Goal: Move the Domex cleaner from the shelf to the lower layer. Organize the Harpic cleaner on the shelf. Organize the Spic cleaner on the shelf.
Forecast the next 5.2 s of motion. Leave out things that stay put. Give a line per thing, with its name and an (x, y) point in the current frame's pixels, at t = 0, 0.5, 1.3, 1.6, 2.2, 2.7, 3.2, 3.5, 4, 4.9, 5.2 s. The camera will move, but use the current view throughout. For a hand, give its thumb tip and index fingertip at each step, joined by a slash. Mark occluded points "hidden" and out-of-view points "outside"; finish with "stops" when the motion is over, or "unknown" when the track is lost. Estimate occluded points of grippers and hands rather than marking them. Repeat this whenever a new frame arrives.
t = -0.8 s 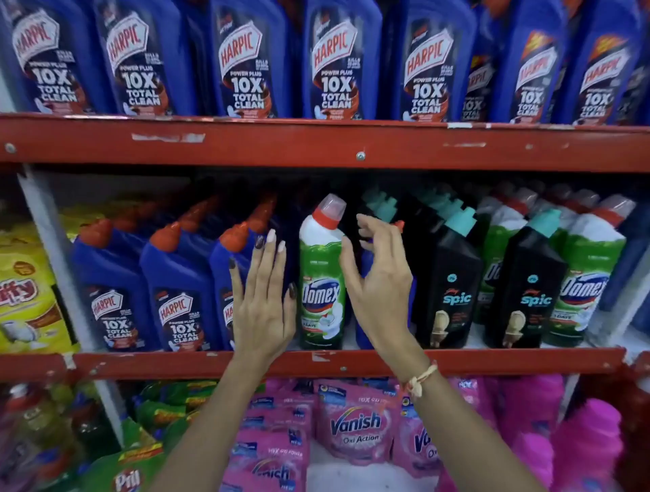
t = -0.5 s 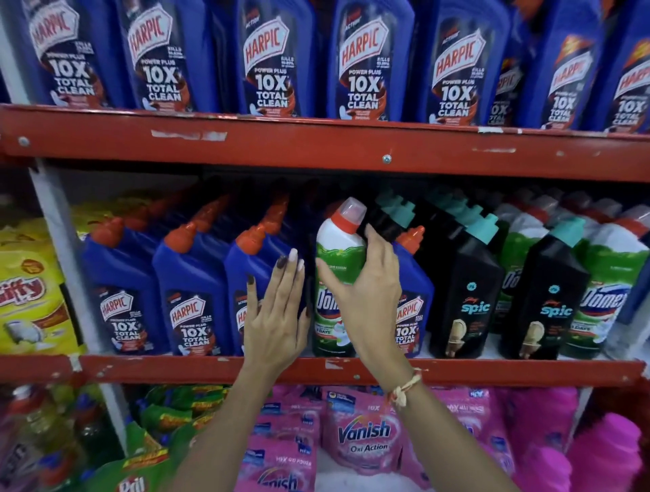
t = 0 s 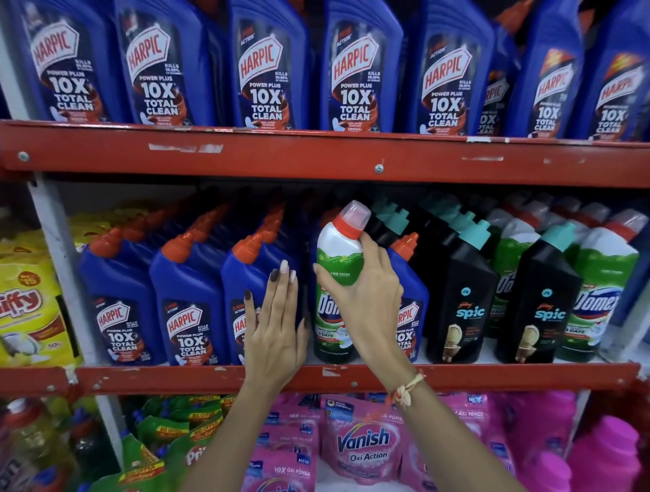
green and white Domex bottle: (339, 287) (406, 305) (381, 470) (378, 481) (384, 454) stops
blue Harpic bottle with orange cap: (402, 302) (402, 302) (402, 302) (402, 302) (402, 302) (403, 302) (355, 298) (337, 299) (334, 300) (344, 300) (344, 300)
left hand: (300, 308)/(285, 270) (321, 314)/(309, 278) (327, 328)/(319, 290) (325, 328)/(317, 290) (322, 332)/(316, 294) (329, 331)/(317, 291) (325, 328)/(306, 289) (324, 327)/(305, 288) (325, 328)/(307, 288) (358, 318)/(338, 279) (358, 318)/(339, 279)
right hand: (317, 262)/(360, 227) (389, 278)/(426, 237) (361, 464)/(391, 429) (356, 483)/(384, 442) (392, 393)/(399, 377) (378, 286)/(412, 259) (328, 269)/(362, 249) (306, 274)/(343, 253) (315, 276)/(338, 256) (521, 281)/(580, 267) (517, 286)/(569, 285)

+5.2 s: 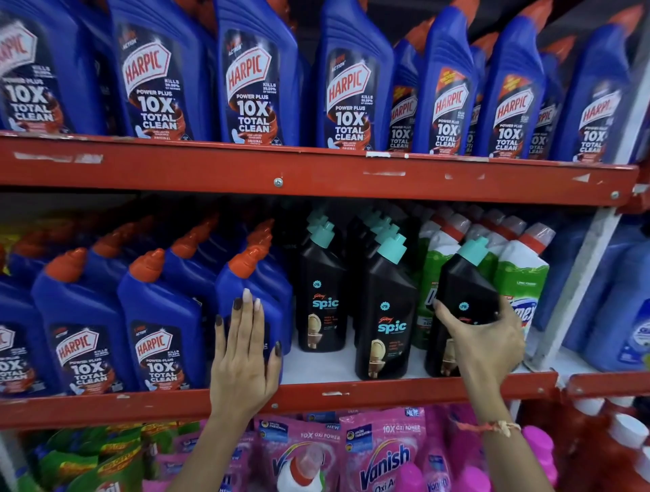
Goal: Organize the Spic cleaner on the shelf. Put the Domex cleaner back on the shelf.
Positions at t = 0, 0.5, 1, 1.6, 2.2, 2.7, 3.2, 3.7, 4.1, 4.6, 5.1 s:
green and white Domex bottle: (301, 480) (301, 480) (301, 480) (301, 480) (301, 480) outside outside (411, 353) (455, 297) (450, 304) (448, 303)
black Spic bottle with teal cap: (462, 309) (424, 292) (327, 307) (315, 312) stops
left hand: (274, 336)/(253, 296) (275, 336)/(253, 296) (265, 337)/(251, 297) (266, 338)/(252, 298) (264, 331)/(250, 296) (263, 327)/(247, 291) (264, 338)/(247, 302) (266, 343)/(250, 304) stops
right hand: (436, 299)/(487, 297) (395, 279)/(468, 264) (297, 301)/(365, 279) (288, 306)/(355, 285) (292, 423)/(341, 387) outside/(319, 481) outside/(341, 468) (392, 357)/(440, 330) (435, 297)/(484, 280) (430, 299)/(477, 285) (432, 300)/(483, 287)

